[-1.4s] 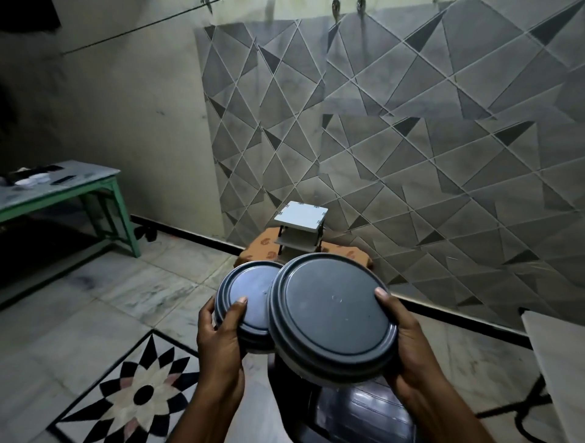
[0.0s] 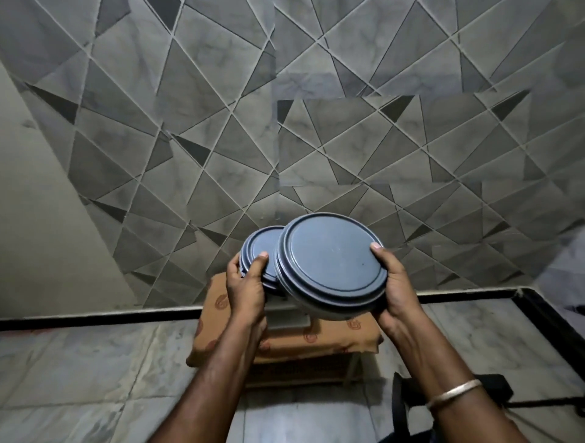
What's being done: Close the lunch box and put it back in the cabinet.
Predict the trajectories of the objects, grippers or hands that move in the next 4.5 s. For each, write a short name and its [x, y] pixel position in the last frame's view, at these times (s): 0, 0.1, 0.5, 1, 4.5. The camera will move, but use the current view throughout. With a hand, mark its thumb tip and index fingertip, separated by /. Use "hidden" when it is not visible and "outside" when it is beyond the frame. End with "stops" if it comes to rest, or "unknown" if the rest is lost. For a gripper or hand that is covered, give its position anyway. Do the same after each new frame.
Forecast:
large round grey lunch box: [331, 262] [320, 251] [312, 245] [325, 267] hidden
left hand: [268, 253]/[251, 250] [263, 241]/[249, 239] [261, 231]/[251, 231] [267, 243]/[256, 245] unknown
right hand: [368, 246]/[355, 250] [353, 237]/[343, 242] [338, 237]/[330, 238] [347, 259]/[341, 261] unknown

